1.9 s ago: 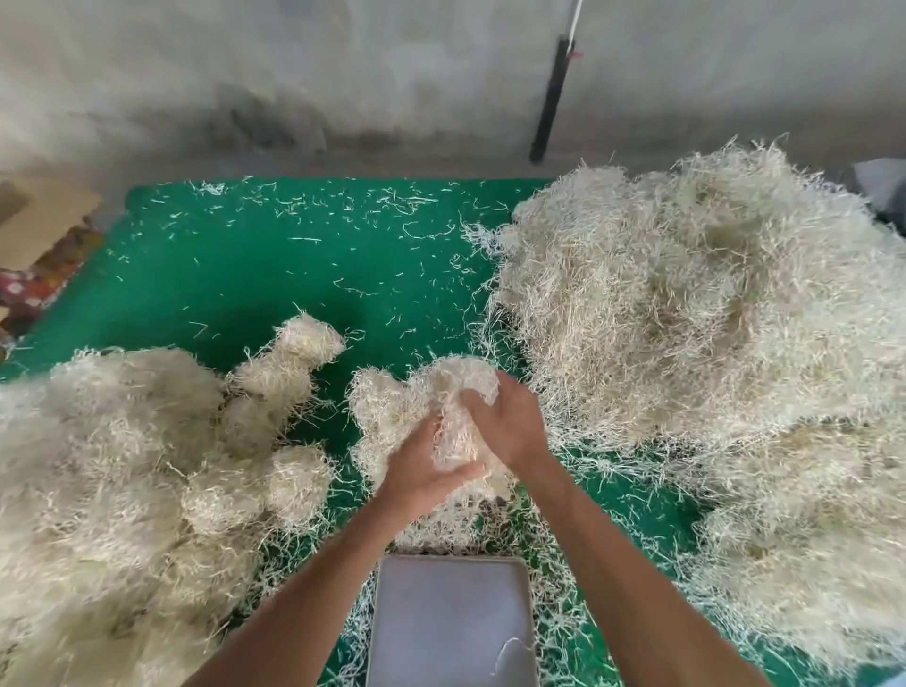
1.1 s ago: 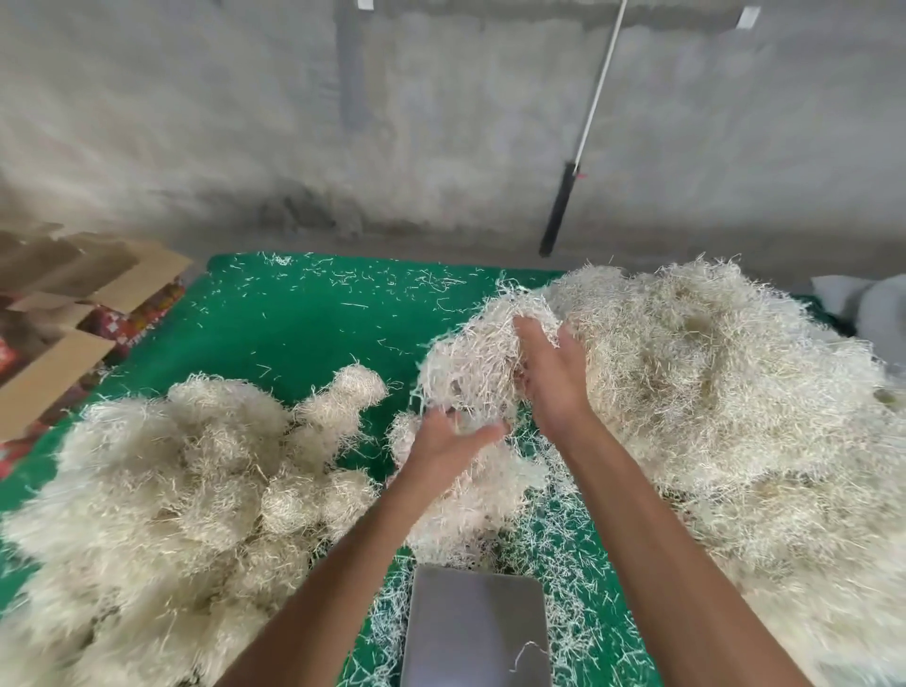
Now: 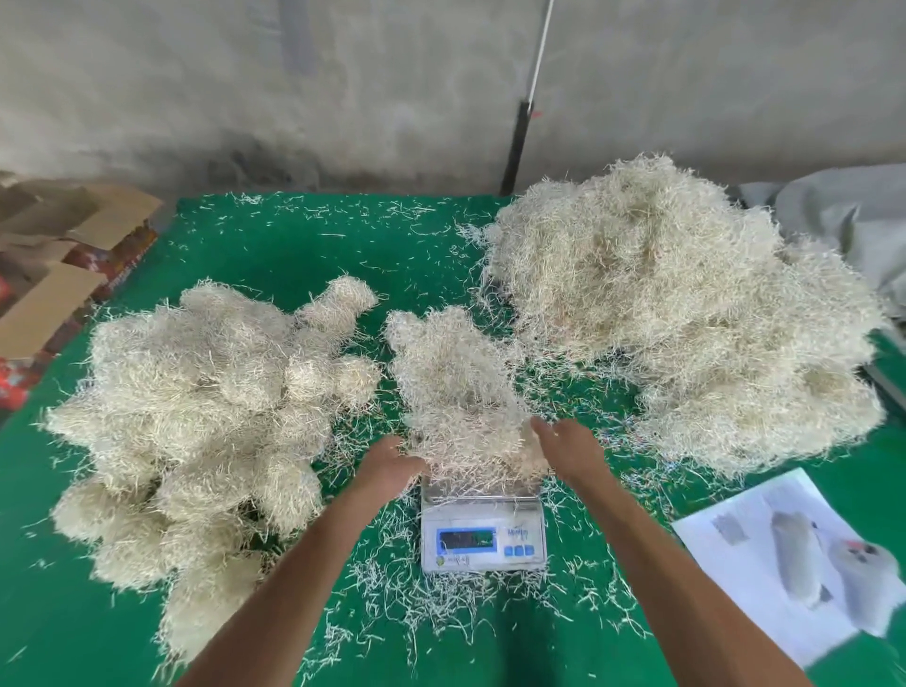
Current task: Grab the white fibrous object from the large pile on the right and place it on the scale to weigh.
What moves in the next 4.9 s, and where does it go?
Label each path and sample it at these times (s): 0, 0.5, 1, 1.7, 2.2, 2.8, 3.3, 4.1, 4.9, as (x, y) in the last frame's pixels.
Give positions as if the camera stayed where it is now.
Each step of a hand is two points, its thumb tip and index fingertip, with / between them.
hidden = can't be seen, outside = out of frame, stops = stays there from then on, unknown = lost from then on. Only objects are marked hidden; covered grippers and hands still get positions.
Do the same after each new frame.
white fibrous bundle: (450, 361) (450, 361) (450, 361) (449, 343) (466, 316) (457, 291) (461, 323) (446, 355) (446, 355)
left hand: (425, 466)/(402, 439) (433, 432)/(432, 425) (445, 427)/(444, 420) (452, 371)/(450, 357) (456, 319)/(445, 317) (485, 296)/(451, 299) (489, 376)/(479, 370) (470, 399)/(461, 399) (471, 355)/(481, 352)
right hand: (532, 416)/(556, 439) (520, 408)/(541, 402) (522, 404)/(534, 393) (467, 384)/(482, 365) (471, 248)/(472, 254) (482, 212)/(485, 233) (501, 224)/(501, 243) (516, 433)/(528, 413) (463, 385)/(470, 376)

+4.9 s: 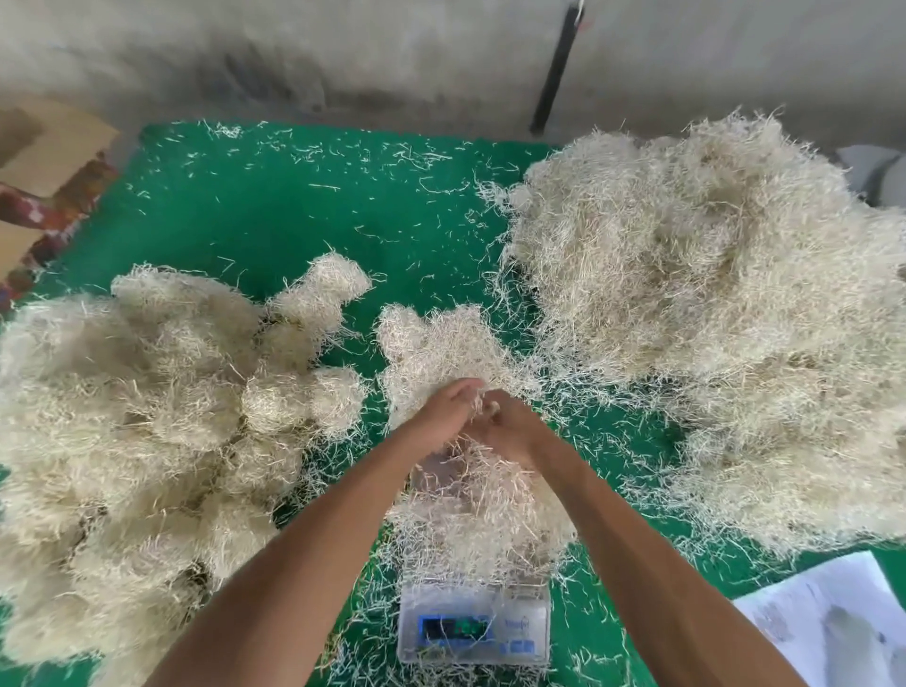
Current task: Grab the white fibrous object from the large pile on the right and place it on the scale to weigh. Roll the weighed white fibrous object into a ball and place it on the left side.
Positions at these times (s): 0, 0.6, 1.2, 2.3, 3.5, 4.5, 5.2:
white fibrous bundle: (481, 517) (481, 517) (481, 517) (495, 531) (497, 515) (477, 529) (477, 529)
left hand: (479, 387)/(492, 381) (428, 351)/(419, 325) (369, 502)/(360, 479) (533, 501)/(499, 434) (480, 495)/(477, 493) (461, 543)/(433, 490) (418, 597)/(369, 530)
right hand: (465, 428)/(476, 411) (492, 393)/(493, 419) (553, 451)/(548, 441) (514, 472)/(515, 477) (485, 457)/(482, 438) (529, 432)/(532, 420) (538, 496)/(559, 472)

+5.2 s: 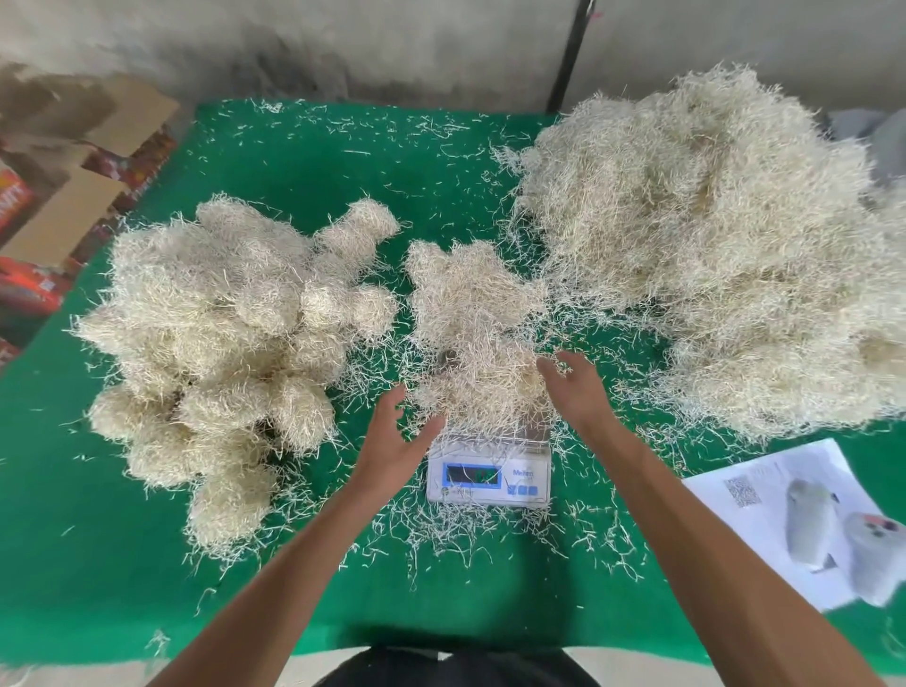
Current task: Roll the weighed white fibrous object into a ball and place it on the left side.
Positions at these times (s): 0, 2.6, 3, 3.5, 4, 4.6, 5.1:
white fibrous bundle: (484, 388) (269, 347) (270, 360) (212, 355) hidden hidden hidden
white fibrous bundle: (467, 293) (467, 293) (467, 293) (467, 293) (467, 293) (477, 282) (492, 220)
left hand: (445, 418)/(405, 384) (291, 342)/(310, 343) (181, 369)/(216, 361) (268, 371)/(284, 369) (441, 288)/(436, 285) (492, 264)/(489, 259) (484, 246)/(466, 237)
right hand: (540, 359)/(558, 351) (224, 337)/(239, 314) (277, 369)/(300, 328) (288, 330)/(303, 310) (472, 294)/(483, 278) (478, 237)/(513, 253) (510, 164)/(521, 175)

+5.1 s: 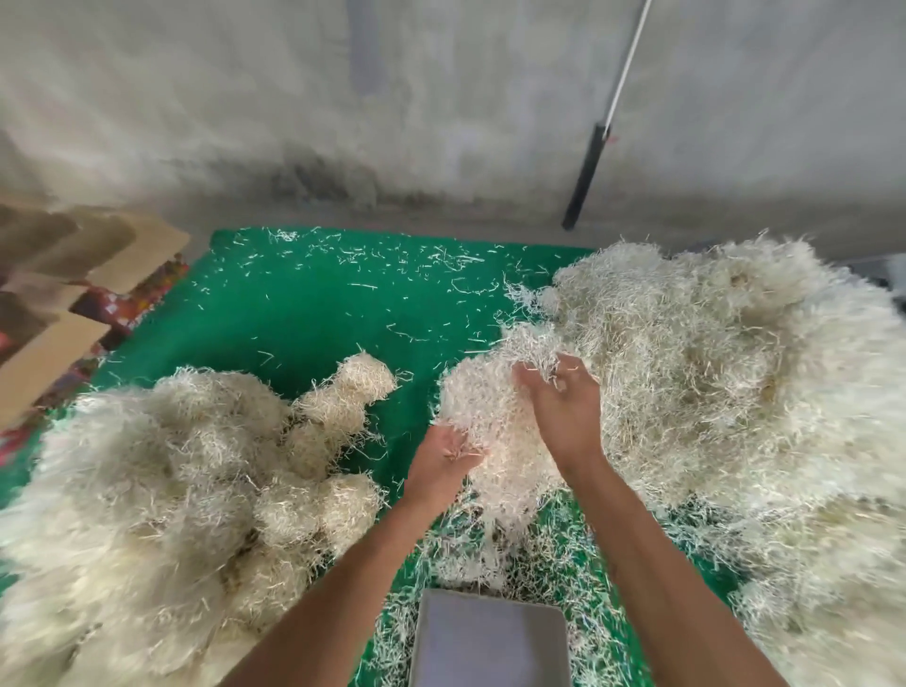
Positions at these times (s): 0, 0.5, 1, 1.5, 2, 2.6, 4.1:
white fibrous bundle: (498, 411) (508, 338) (532, 131) (519, 360) (496, 233) (545, 421) outside
loose white fibrous clump: hidden hidden hidden (657, 351) (697, 363) (599, 520) (599, 520)
left hand: (487, 450)/(465, 433) (540, 370)/(470, 296) (517, 46)/(461, 68) (545, 262)/(486, 269) (508, 239)/(466, 209) (546, 400)/(565, 382) outside
right hand: (518, 368)/(533, 373) (557, 297)/(569, 299) (631, 235)/(671, 237) (695, 286)/(735, 304) (824, 277)/(820, 310) (567, 403)/(563, 367) outside/(593, 647)

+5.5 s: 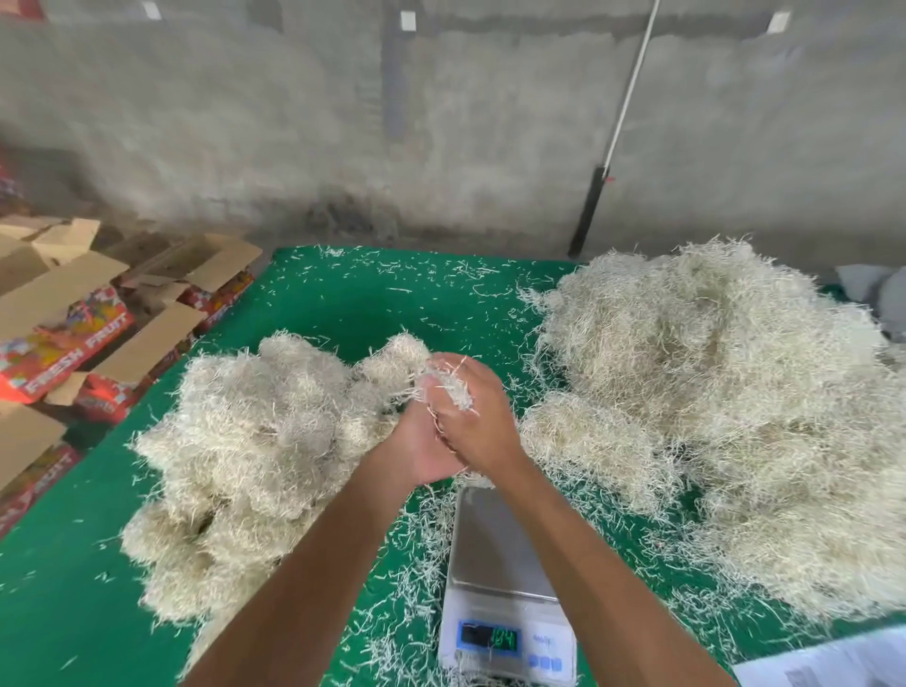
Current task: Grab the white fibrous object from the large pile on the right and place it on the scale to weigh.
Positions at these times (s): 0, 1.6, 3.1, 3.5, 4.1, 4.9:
white fibrous bundle: (446, 392) (356, 428) hidden hidden hidden hidden
loose white fibrous clump: (595, 446) (595, 446) (584, 431) (550, 392) (515, 407) (511, 493)
left hand: (438, 385)/(478, 396) (306, 442)/(325, 438) (597, 392)/(541, 395) (557, 393)/(526, 380) (479, 448)/(478, 447) (491, 457)/(467, 454)
right hand: (429, 377)/(432, 355) (355, 412)/(378, 388) (568, 433)/(585, 413) (552, 404)/(574, 391) (532, 433)/(525, 423) (547, 515)/(558, 484)

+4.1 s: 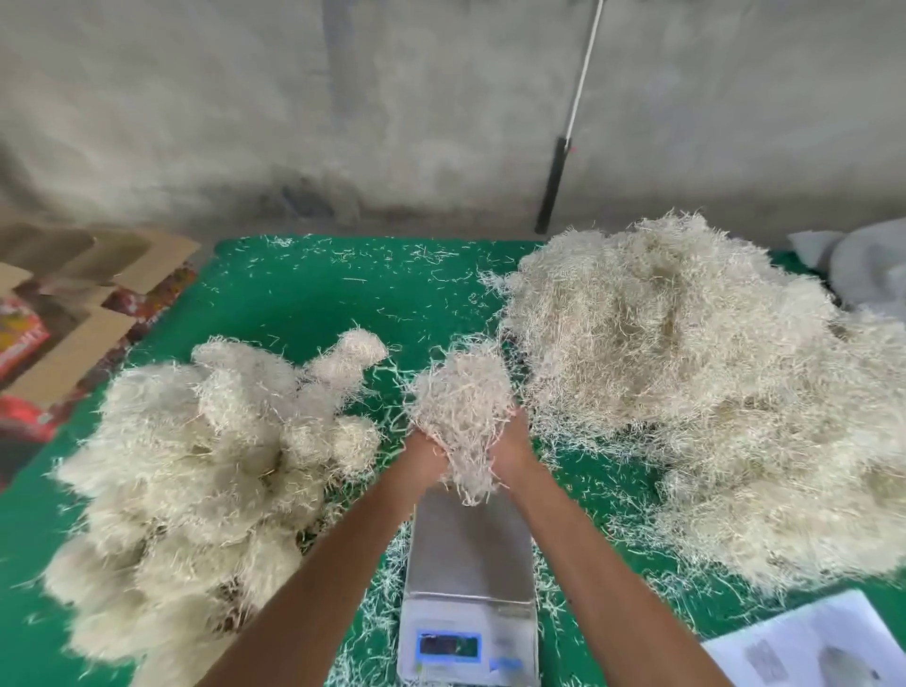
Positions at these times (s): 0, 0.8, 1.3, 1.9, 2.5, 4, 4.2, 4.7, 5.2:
loose white fibrous clump: (464, 408) (461, 500) (465, 528) (465, 528) (459, 520) (405, 500) (350, 516) (328, 501) (411, 500)
left hand: (428, 454)/(428, 452) (436, 467)/(417, 461) (414, 510)/(409, 510) (410, 515)/(399, 557) (469, 492)/(421, 467) (406, 498)/(357, 458) (353, 507)/(303, 490) (287, 485)/(284, 521) (384, 479)/(367, 499)
right hand: (482, 434)/(474, 426) (501, 519)/(513, 484) (540, 513)/(527, 504) (508, 501)/(526, 478) (479, 487)/(491, 472) (500, 384)/(534, 370) (523, 374)/(549, 374) (548, 418)/(581, 426) (577, 410)/(587, 405)

